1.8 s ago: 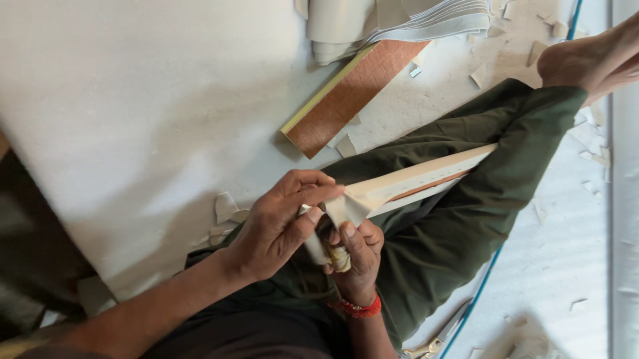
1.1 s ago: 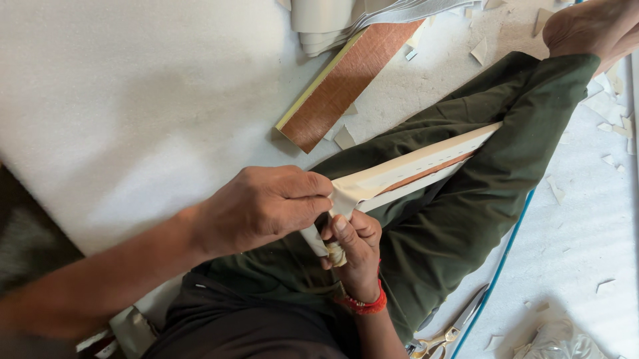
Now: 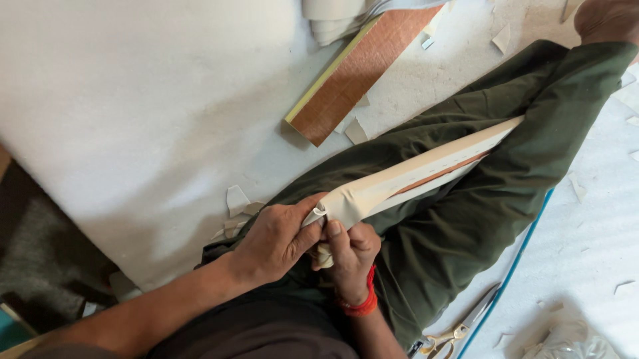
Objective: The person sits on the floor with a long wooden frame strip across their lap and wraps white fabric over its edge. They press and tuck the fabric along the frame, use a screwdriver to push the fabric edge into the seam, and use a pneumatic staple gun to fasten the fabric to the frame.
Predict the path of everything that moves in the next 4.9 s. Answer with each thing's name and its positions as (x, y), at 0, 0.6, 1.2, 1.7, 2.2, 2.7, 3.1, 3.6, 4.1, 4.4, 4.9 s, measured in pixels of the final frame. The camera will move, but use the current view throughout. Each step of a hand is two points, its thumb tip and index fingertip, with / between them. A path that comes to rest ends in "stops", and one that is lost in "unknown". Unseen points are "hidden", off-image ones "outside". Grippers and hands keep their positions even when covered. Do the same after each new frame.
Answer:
blue pneumatic staple gun: hidden outside outside outside outside outside outside outside (430, 340) (398, 297) (397, 299)
left hand: (323, 220)/(332, 199) (309, 217)/(330, 192) (309, 219)/(326, 194) (311, 217)/(328, 202) (318, 220)/(321, 225) (328, 226)/(320, 225) (327, 228)/(315, 223) (332, 227)/(333, 217) (335, 228)/(337, 209) (336, 232)/(343, 213) (334, 238)/(347, 204)
right hand: (337, 223)/(324, 235) (324, 226)/(311, 234) (326, 225)/(311, 235) (322, 226)/(310, 234) (318, 227)/(309, 235) (423, 324)/(445, 330) (391, 331)/(416, 317) (392, 301)/(410, 275) (367, 324)/(383, 303) (361, 324)/(370, 313) (363, 323)/(371, 297)

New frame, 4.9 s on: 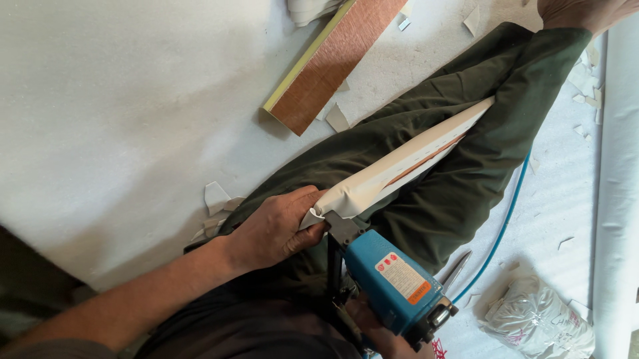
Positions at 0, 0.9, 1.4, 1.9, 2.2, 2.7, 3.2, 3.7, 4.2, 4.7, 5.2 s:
blue pneumatic staple gun: (387, 279) (421, 273) (436, 254) (436, 254) (436, 254) (436, 254) (436, 254) (412, 253) (398, 251) (405, 276) (393, 271)
left hand: (330, 229)/(338, 194) (327, 221)/(342, 168) (327, 225)/(346, 172) (325, 225)/(341, 173) (327, 228)/(336, 176) (327, 206)/(331, 186) (334, 212)/(340, 182) (344, 218)/(347, 187) (340, 219)/(343, 181) stops
right hand: (352, 302)/(357, 277) (385, 284)/(390, 259) (425, 283)/(427, 281) (342, 210)/(333, 224) (332, 216)/(325, 227) (331, 218)/(322, 226) (334, 218)/(324, 228) (414, 262)/(430, 257) (367, 274)/(382, 254) (369, 312)/(376, 303) (357, 299)/(362, 283)

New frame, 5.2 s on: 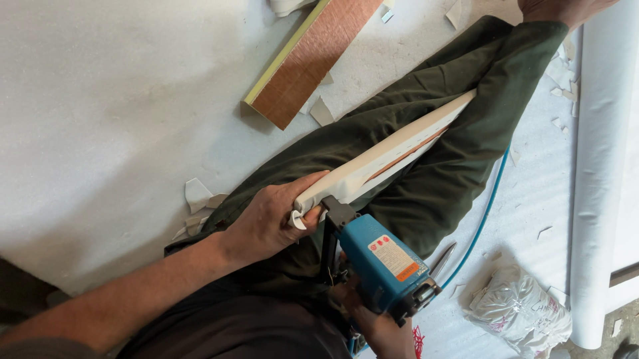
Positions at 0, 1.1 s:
blue pneumatic staple gun: (377, 263) (399, 267)
left hand: (324, 213)/(330, 172) (306, 212)/(345, 148)
right hand: (343, 292)/(349, 276) (360, 286)/(363, 268)

